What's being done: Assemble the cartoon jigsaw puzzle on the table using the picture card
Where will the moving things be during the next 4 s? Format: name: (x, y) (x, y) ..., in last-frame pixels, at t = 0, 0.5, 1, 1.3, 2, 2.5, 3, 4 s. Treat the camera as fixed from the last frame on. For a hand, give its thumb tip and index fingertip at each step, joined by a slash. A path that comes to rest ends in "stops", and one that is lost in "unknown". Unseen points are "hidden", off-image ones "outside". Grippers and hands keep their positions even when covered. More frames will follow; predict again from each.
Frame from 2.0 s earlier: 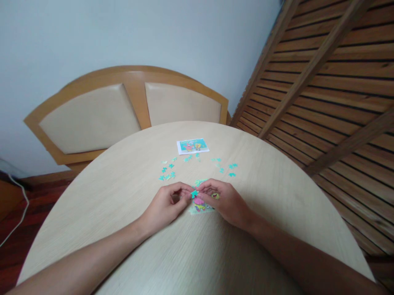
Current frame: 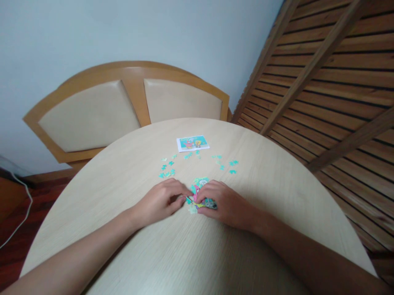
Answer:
teal jigsaw piece: (188, 200) (184, 193) (189, 197) (192, 197) (194, 195) (200, 194) (220, 188) (222, 188)
left hand: (186, 198)/(195, 199) (182, 195)/(193, 194) (188, 195)/(188, 195) (195, 200)/(192, 197) (190, 197)/(191, 201) (195, 212)/(202, 199) (188, 208)/(195, 198) (187, 207)/(195, 199)
right hand: (198, 211)/(197, 206) (197, 211)/(197, 206) (197, 207)/(195, 200) (196, 205)/(192, 195) (200, 194)/(195, 189) (204, 189)/(196, 193) (224, 186)/(217, 189) (224, 185)/(219, 186)

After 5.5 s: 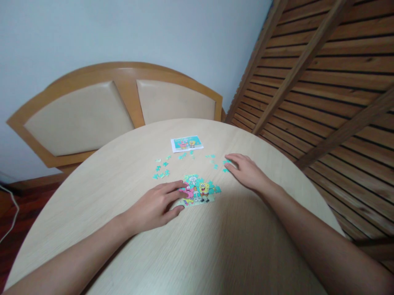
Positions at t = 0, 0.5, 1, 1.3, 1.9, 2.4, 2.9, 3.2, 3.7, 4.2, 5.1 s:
pale green jigsaw piece: (191, 152) (191, 152) (191, 152) (191, 152) (193, 153) (194, 162) (206, 170) (211, 171) (213, 176) (213, 190) (214, 193)
left hand: (182, 206)/(190, 198) (184, 207)/(194, 198) (167, 186)/(172, 185) (168, 183)/(173, 183) (183, 202)/(192, 192) (181, 201)/(192, 193) (179, 198)/(188, 192) stops
right hand: (226, 164)/(224, 158) (214, 172)/(210, 167) (216, 170)/(212, 168) (208, 166)/(205, 164) (195, 159)/(195, 156) (196, 166)/(195, 161) (206, 171)/(207, 170) (210, 175)/(212, 172) (213, 180)/(213, 180) (213, 188)/(213, 190) (215, 189)/(212, 188)

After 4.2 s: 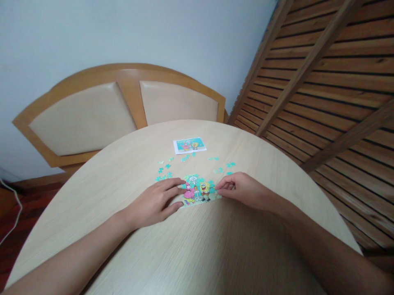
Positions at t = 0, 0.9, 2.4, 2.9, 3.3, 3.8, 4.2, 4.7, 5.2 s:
partly assembled cartoon jigsaw puzzle: (199, 192) (199, 192) (199, 192) (199, 192) (200, 193) (207, 193) (203, 196) stops
pale cream-green jigsaw piece: (161, 162) (161, 162) (161, 162) (167, 170) (171, 177) (178, 187) (184, 210) stops
left hand: (180, 203)/(189, 194) (180, 203)/(188, 193) (160, 171)/(162, 170) (170, 178)/(172, 168) (177, 190)/(184, 185) (177, 190)/(184, 182) (184, 211)/(189, 209) (188, 216)/(188, 209) (187, 216)/(185, 210)
right hand: (217, 192)/(216, 194) (218, 193)/(216, 192) (209, 191)/(204, 186) (209, 192)/(203, 187) (212, 191)/(206, 187) (218, 190)/(215, 189) (212, 208)/(202, 190) (208, 214)/(198, 197) (205, 213)/(195, 197)

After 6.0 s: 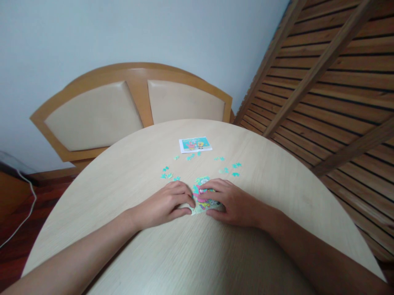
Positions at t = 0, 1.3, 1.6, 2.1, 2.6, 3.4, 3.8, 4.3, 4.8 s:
teal jigsaw piece: hidden (180, 196) (180, 196) (188, 200) (191, 203) stops
left hand: (194, 213)/(195, 211) (181, 198)/(182, 197) (183, 197)/(186, 197) (190, 198)/(194, 201) (192, 199)/(194, 202) (193, 199)/(194, 202) (178, 183)/(181, 182) (168, 181)/(170, 178) (167, 186)/(171, 187)

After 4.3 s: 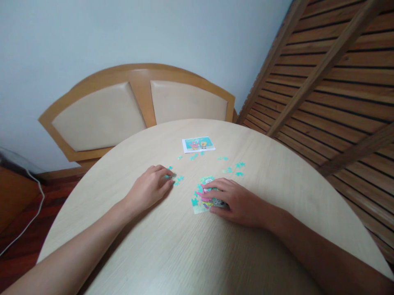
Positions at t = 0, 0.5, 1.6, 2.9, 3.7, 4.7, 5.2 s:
teal and pale green jigsaw piece: (239, 174) (239, 174) hidden (230, 183) (230, 190) (233, 196) (234, 199)
left hand: (172, 180)/(174, 178) (171, 185)/(175, 187) (173, 187)/(174, 181) (196, 217)/(205, 205) (193, 211)/(201, 203) (193, 212)/(201, 204) (193, 215)/(204, 206)
right hand: (210, 210)/(202, 199) (210, 209)/(202, 199) (228, 176)/(224, 172) (231, 184)/(226, 184) (235, 196)/(226, 191) (233, 190)/(235, 194) (242, 169)/(235, 166)

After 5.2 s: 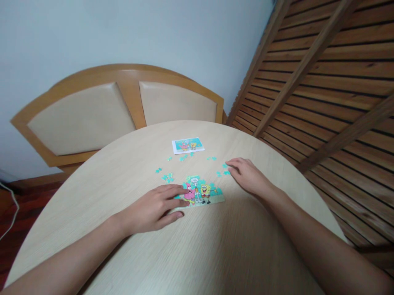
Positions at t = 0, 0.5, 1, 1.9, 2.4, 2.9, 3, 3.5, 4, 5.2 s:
partly assembled cartoon jigsaw puzzle: (201, 192) (207, 206) (209, 209) (209, 209) (209, 209) (207, 209) (204, 209) (199, 209) stops
teal jigsaw piece: (158, 170) (158, 170) (158, 170) (159, 171) (160, 173) (161, 174) (161, 174) (171, 178) (181, 199) (181, 210)
left hand: (181, 215)/(192, 205) (187, 230)/(200, 222) (167, 189)/(165, 186) (158, 173)/(159, 171) (158, 173)/(159, 175) (158, 173)/(158, 174) (158, 174)/(159, 174) (167, 180)/(169, 182) (181, 197)/(186, 199) (185, 214)/(188, 215)
right hand: (229, 168)/(224, 165) (214, 173)/(210, 161) (216, 172)/(211, 164) (216, 174)/(210, 167) (216, 175)/(210, 168) (215, 209)/(209, 197) (211, 207)/(204, 197) (207, 204)/(198, 195) (207, 204)/(198, 195) (200, 243)/(186, 229)

